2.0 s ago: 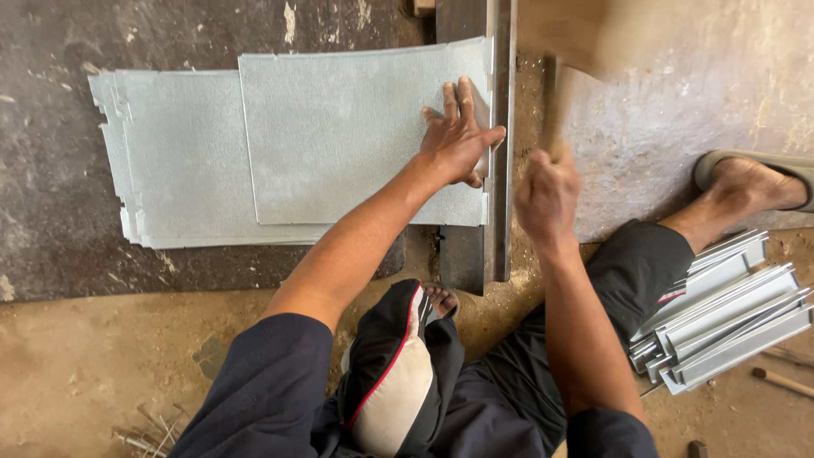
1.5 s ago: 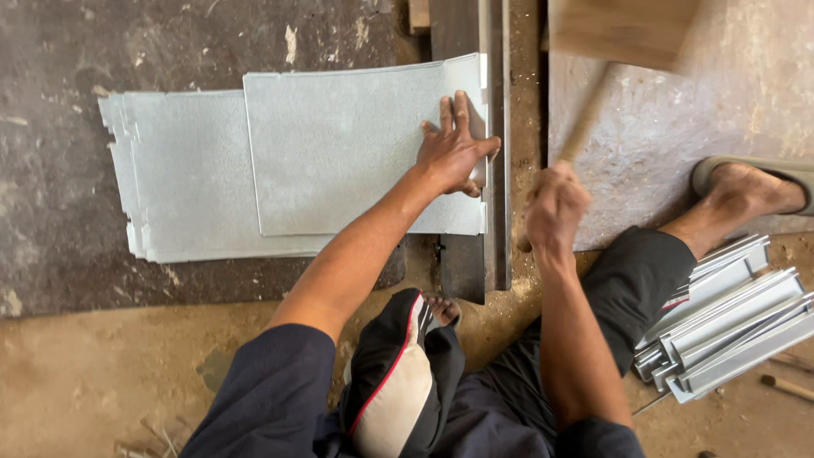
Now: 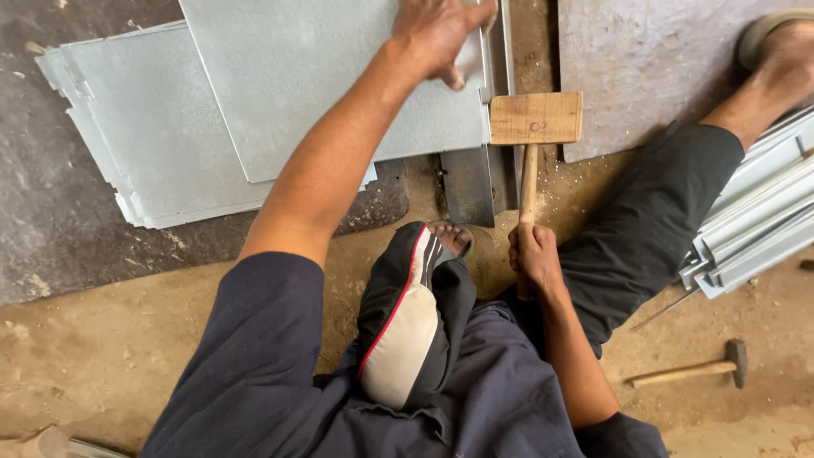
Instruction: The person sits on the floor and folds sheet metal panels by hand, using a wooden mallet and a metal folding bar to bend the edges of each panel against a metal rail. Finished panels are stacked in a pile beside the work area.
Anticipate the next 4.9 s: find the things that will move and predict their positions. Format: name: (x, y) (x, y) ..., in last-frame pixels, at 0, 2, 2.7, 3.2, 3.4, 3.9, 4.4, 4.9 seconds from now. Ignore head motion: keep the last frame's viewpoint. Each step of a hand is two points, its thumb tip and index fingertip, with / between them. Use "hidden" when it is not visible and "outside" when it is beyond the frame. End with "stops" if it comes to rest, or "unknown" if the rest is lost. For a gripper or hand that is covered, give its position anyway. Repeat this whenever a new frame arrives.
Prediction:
wooden mallet: (534, 142) (630, 129) (599, 1) (611, 86) (708, 74) (561, 11) (524, 35) (556, 64)
galvanized sheet metal panel: (337, 70) (341, 72) (339, 53) (339, 62) (341, 59) (345, 53) (344, 57) (347, 60)
left hand: (457, 82)/(479, 28) (451, 87)/(473, 24) (451, 91)/outside (451, 91)/outside (447, 89)/outside (441, 97)/outside stops
right hand: (526, 215)/(517, 245) (559, 229)/(539, 254) (533, 128)/(527, 138) (542, 177)/(535, 205) (570, 166)/(541, 188) (537, 127)/(526, 163) (542, 138)/(523, 169) (549, 168)/(526, 201)

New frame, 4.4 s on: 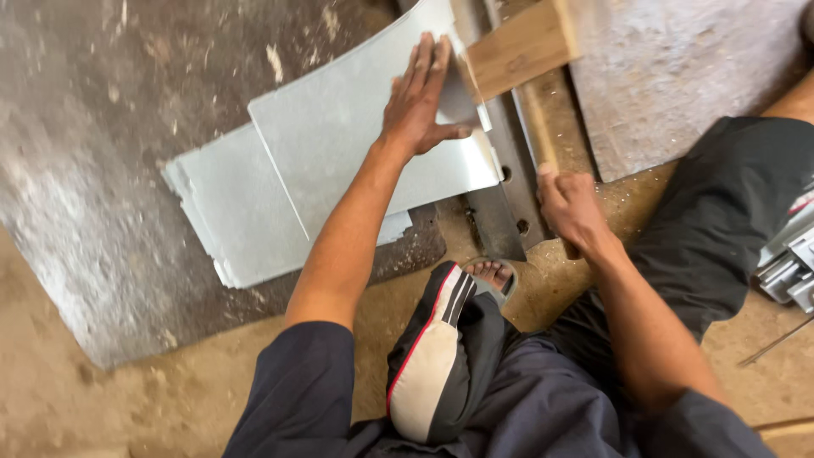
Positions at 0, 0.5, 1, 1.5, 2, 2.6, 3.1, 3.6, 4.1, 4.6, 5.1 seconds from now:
wooden mallet: (525, 74) (565, 91) (632, 113) (619, 144) stops
galvanized sheet metal panel: (371, 125) (375, 126) (370, 125) (258, 110) (331, 224) (365, 207) (344, 228) (324, 226) (325, 214) (258, 236) (65, 259)
galvanized sheet metal panel: hidden hidden hidden hidden (348, 218) (376, 205) (358, 229) (376, 225) (383, 211) (394, 213) (421, 155)
left hand: (466, 137)/(446, 40) (464, 137)/(444, 41) (459, 172)/(430, 101) (242, 123)/(238, 111) (323, 171)/(307, 133) (368, 150)/(360, 108) (345, 177)/(331, 107) (293, 187)/(272, 117) (290, 198)/(261, 125) (210, 185)/(180, 135) (43, 293)/outside
right hand: (567, 163)/(554, 197) (583, 192)/(565, 228) (602, 188)/(587, 209) (598, 177)/(614, 157) (356, 204)/(367, 130) (344, 198)/(356, 90) (361, 189)/(342, 154) (392, 237)/(385, 223) (393, 193)/(378, 136) (415, 193)/(422, 166) (448, 189)/(446, 165)

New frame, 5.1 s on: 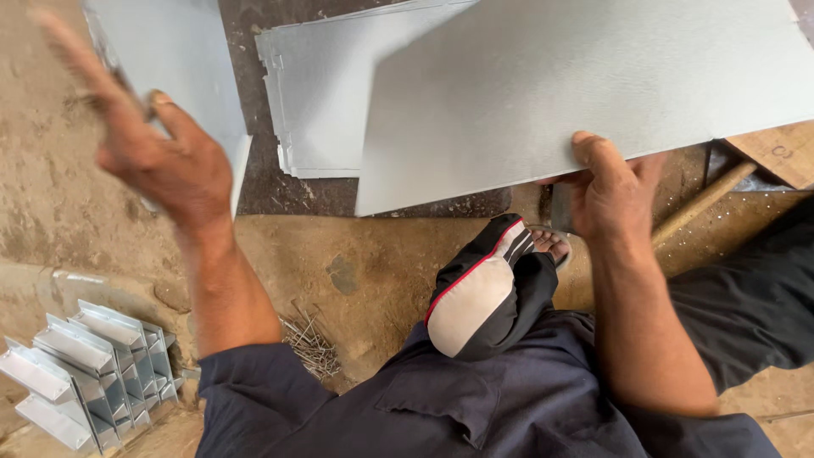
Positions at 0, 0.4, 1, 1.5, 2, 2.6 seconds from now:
galvanized sheet metal panel: (178, 76) (456, 134) (391, 15) (810, 27) outside hidden
galvanized sheet metal panel: (560, 89) (470, 135) (615, 91) (763, 46) hidden hidden
left hand: (148, 105)/(80, 51) (431, 151)/(443, 105) (300, 66)/(285, 83) outside (452, 150)/(436, 110) (462, 191)/(486, 168)
right hand: (576, 134)/(580, 109) (515, 126)/(482, 137) (496, 162)/(550, 112) outside outside (514, 221)/(515, 218)

